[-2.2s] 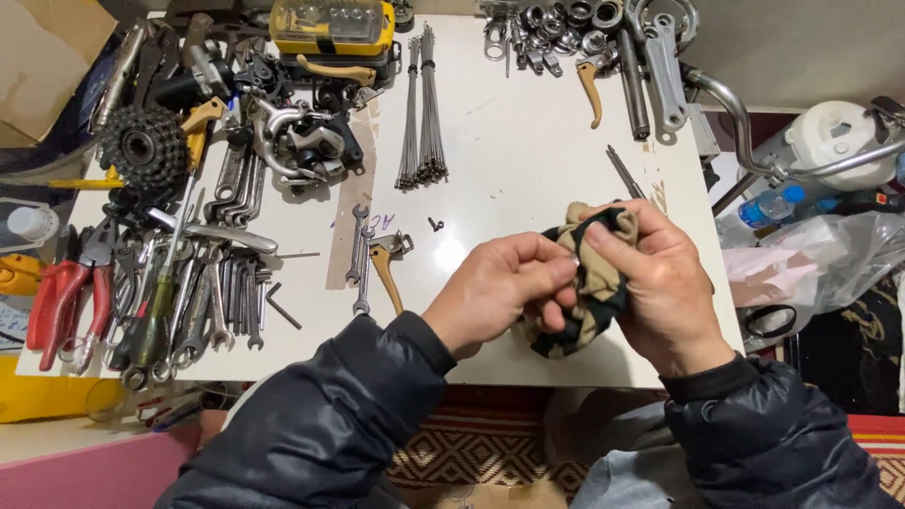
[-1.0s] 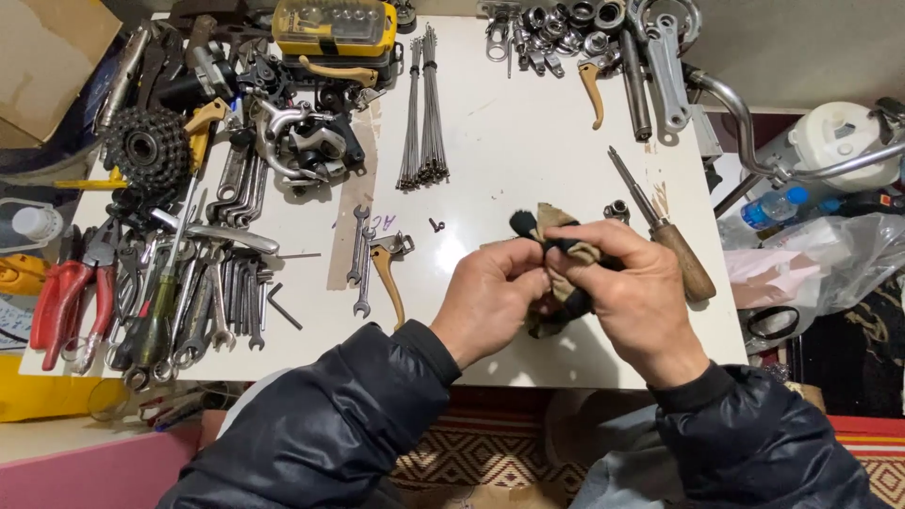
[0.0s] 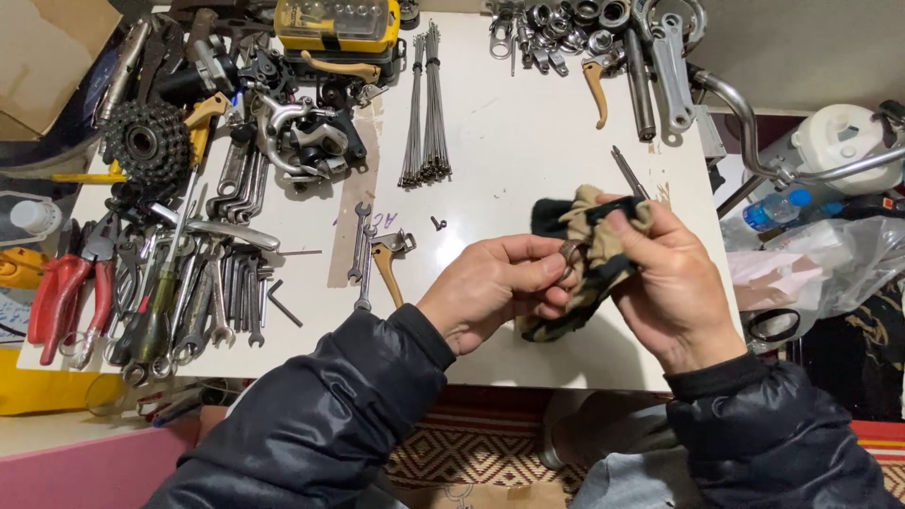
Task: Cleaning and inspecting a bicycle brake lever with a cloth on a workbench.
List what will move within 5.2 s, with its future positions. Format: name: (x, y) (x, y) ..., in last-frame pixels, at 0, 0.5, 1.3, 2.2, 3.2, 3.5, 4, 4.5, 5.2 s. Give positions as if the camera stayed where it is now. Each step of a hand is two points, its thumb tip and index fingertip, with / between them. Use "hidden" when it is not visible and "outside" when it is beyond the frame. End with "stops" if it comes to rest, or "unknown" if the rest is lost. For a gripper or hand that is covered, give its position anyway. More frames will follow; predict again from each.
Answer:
black and tan striped cloth: (587, 254) (570, 248) (583, 251) (579, 257) (566, 272) (553, 287) (548, 305) (558, 307) (556, 312)
small curved metal clamp: (571, 259) (560, 251) (550, 248) (548, 241) hidden hidden hidden hidden hidden
left hand: (562, 259)/(571, 255) (555, 240)/(566, 246) (541, 237)/(560, 241) (541, 232)/(555, 240) (553, 229)/(567, 255) (557, 241)/(571, 247) (558, 237)/(574, 250) (566, 243)/(565, 277) (564, 236)/(555, 281)
right hand: (609, 209)/(602, 191) (581, 247)/(589, 207) (605, 229)/(612, 196) (592, 254)/(590, 226) (591, 264)/(577, 226) (569, 273)/(547, 246) (592, 271)/(561, 246) (585, 257)/(573, 238) (595, 252)/(587, 237)

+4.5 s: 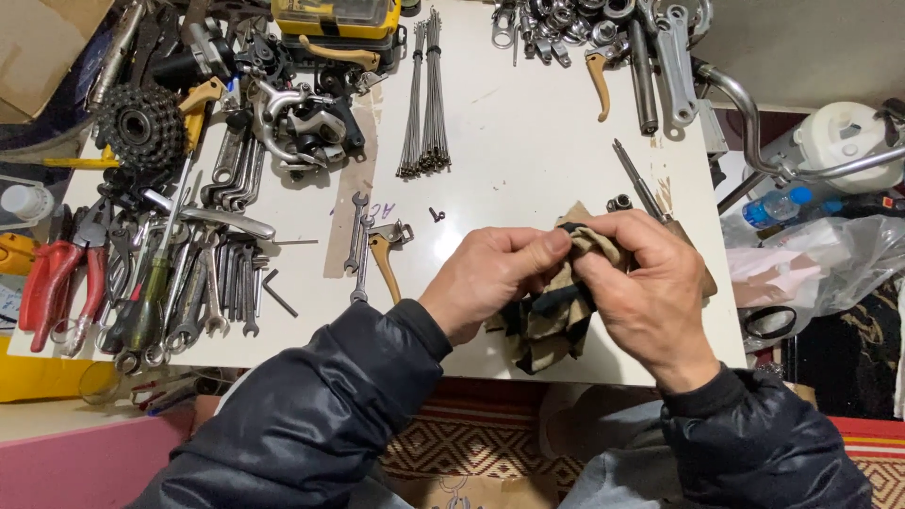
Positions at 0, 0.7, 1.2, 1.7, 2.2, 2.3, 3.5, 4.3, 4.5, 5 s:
black and tan striped cloth: (557, 300) (555, 305) (539, 302) (562, 301) (542, 299) (555, 299) (565, 281) (578, 282) (555, 294) (569, 285)
small curved metal clamp: hidden hidden hidden hidden hidden hidden (557, 245) (561, 245) (555, 241) (544, 233)
left hand: (567, 235)/(565, 270) (565, 228)/(554, 274) (562, 218)/(560, 245) (562, 238)/(575, 224) (555, 229)/(570, 245) (559, 238)/(567, 236) (567, 267)/(569, 227) (569, 267)/(570, 233) (553, 266)/(560, 229) (549, 251)/(559, 222)
right hand: (585, 250)/(574, 231) (596, 244)/(588, 229) (577, 251)/(552, 235) (589, 256)/(581, 236) (572, 244)/(554, 226) (576, 254)/(558, 237) (585, 223)/(592, 229) (598, 222)/(614, 213) (580, 246)/(564, 230) (600, 219)/(604, 215)

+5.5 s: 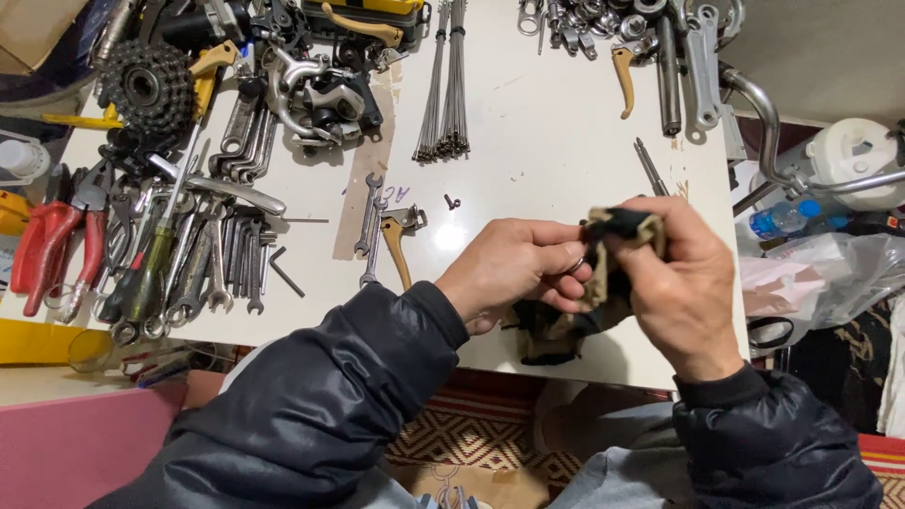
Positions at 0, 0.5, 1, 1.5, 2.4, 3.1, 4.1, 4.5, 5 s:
black and tan striped cloth: (591, 290) (584, 292) (583, 299) (579, 300) (576, 301) (552, 306) (563, 297) (612, 252) (577, 278)
small curved metal clamp: (581, 254) (583, 230) (444, 179) hidden hidden (471, 191) stops
brake lever with tan handle: (394, 239) (394, 239) (394, 239) hidden hidden (409, 253) (480, 289) (499, 274) (526, 246)
left hand: (582, 251)/(602, 245) (570, 239)/(585, 225) (438, 187)/(449, 181) (453, 196)/(456, 206) (452, 180)/(462, 193) (409, 239)/(396, 223) (511, 259)/(487, 232) (524, 234)/(515, 217) (555, 200)/(552, 239)
right hand: (615, 233)/(613, 219) (618, 236)/(632, 225) (645, 231)/(647, 229) (640, 236)/(638, 228) (633, 245)/(628, 228) (567, 323)/(556, 253) (607, 309)/(593, 289) (650, 233)/(648, 213) (581, 253)/(585, 232)

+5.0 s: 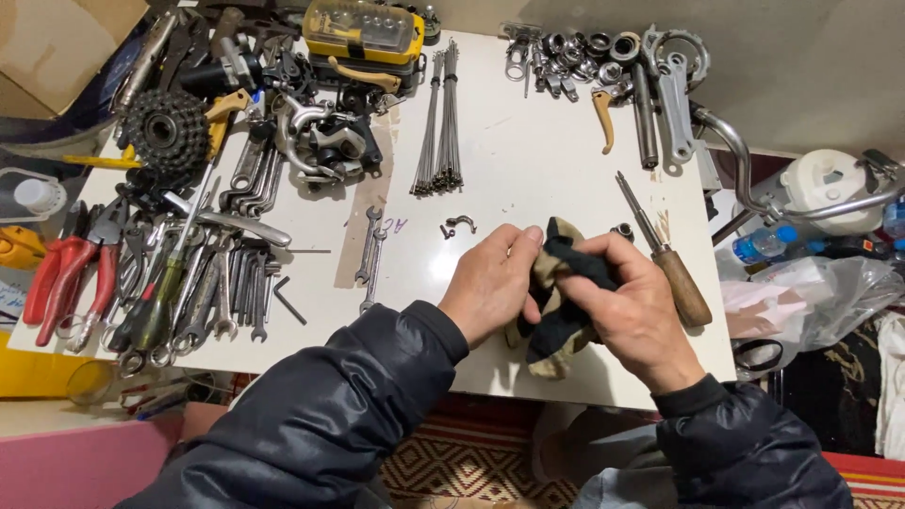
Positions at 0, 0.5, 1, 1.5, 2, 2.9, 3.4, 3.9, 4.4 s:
black and tan striped cloth: (563, 300) (569, 275) (567, 318) (570, 278) (559, 315) (599, 277) (571, 293) (576, 288) (573, 275)
brake lever with tan handle: (512, 268) (534, 245) (535, 248) (536, 251) (535, 261) (534, 279) (519, 271) (516, 271) (542, 286)
left hand: (538, 228)/(538, 263) (532, 215)/(541, 230) (558, 221)/(562, 287) (528, 209)/(535, 246) (544, 248)/(556, 255) (536, 237)/(545, 249) (512, 218)/(525, 235) (511, 221)/(529, 235) (543, 249)/(548, 260)
right hand: (565, 276)/(568, 257) (573, 275)/(581, 251) (590, 268)/(592, 256) (595, 261)/(591, 220) (573, 265)/(574, 242) (626, 234)/(640, 221) (598, 280)/(591, 266) (611, 271)/(615, 274) (582, 250)/(586, 238)

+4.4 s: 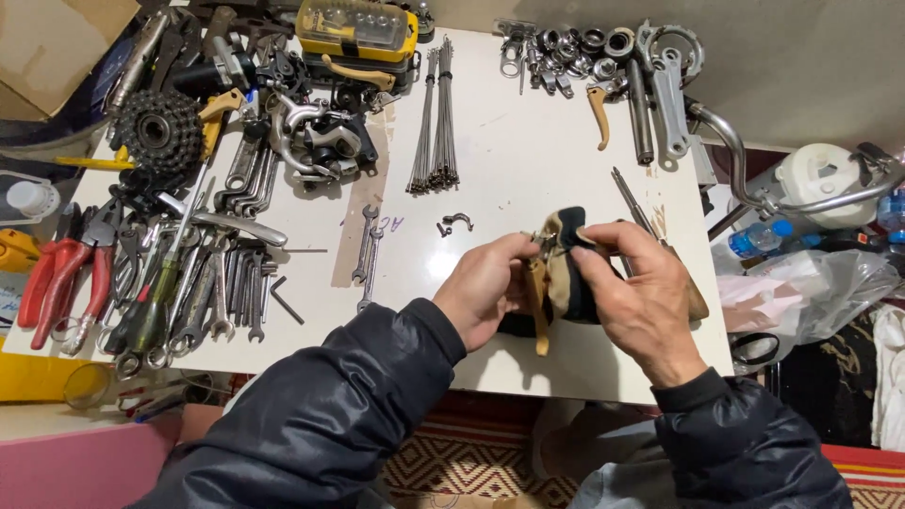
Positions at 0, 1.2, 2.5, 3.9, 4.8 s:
black and tan striped cloth: (568, 271) (545, 300) (573, 284) (569, 295) (565, 297)
brake lever with tan handle: (537, 283) (499, 258) (527, 298) (521, 267) (526, 285)
left hand: (538, 246)/(544, 257) (541, 222)/(528, 211) (563, 224)/(558, 268) (538, 198)/(539, 260) (548, 204)/(547, 277)
right hand: (577, 246)/(580, 234) (538, 307)/(559, 238) (612, 263)/(592, 231) (598, 257)/(594, 229) (564, 262)/(565, 239)

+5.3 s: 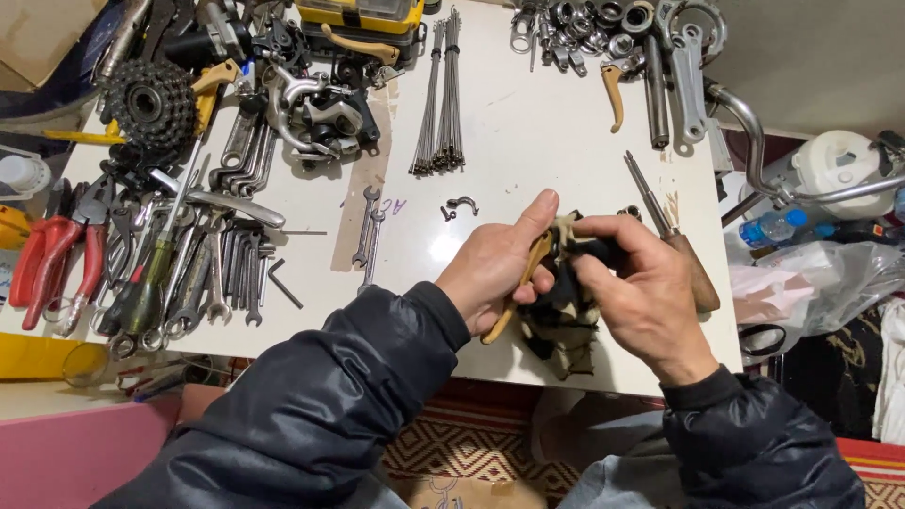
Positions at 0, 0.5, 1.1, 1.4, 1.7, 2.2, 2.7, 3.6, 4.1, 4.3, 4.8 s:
black and tan striped cloth: (566, 300) (566, 308) (559, 303) (576, 299) (565, 311) (565, 313) (567, 307) (567, 310) (554, 313) stops
left hand: (556, 188)/(554, 261) (565, 193)/(562, 266) (556, 190)/(551, 259) (570, 193)/(566, 261) (561, 195)/(560, 254) (564, 192)/(558, 251) (552, 179)/(556, 237) (565, 194)/(565, 263) (552, 187)/(554, 250) (552, 186)/(551, 245) (563, 196)/(563, 257)
right hand: (575, 254)/(576, 220) (589, 259)/(591, 225) (564, 262)/(569, 244) (593, 234)/(597, 218) (579, 262)/(581, 239) (582, 258)/(581, 235) (588, 242)/(598, 225) (587, 228)/(588, 214) (574, 245)/(571, 238) (574, 255)/(571, 248) (584, 239)/(583, 234)

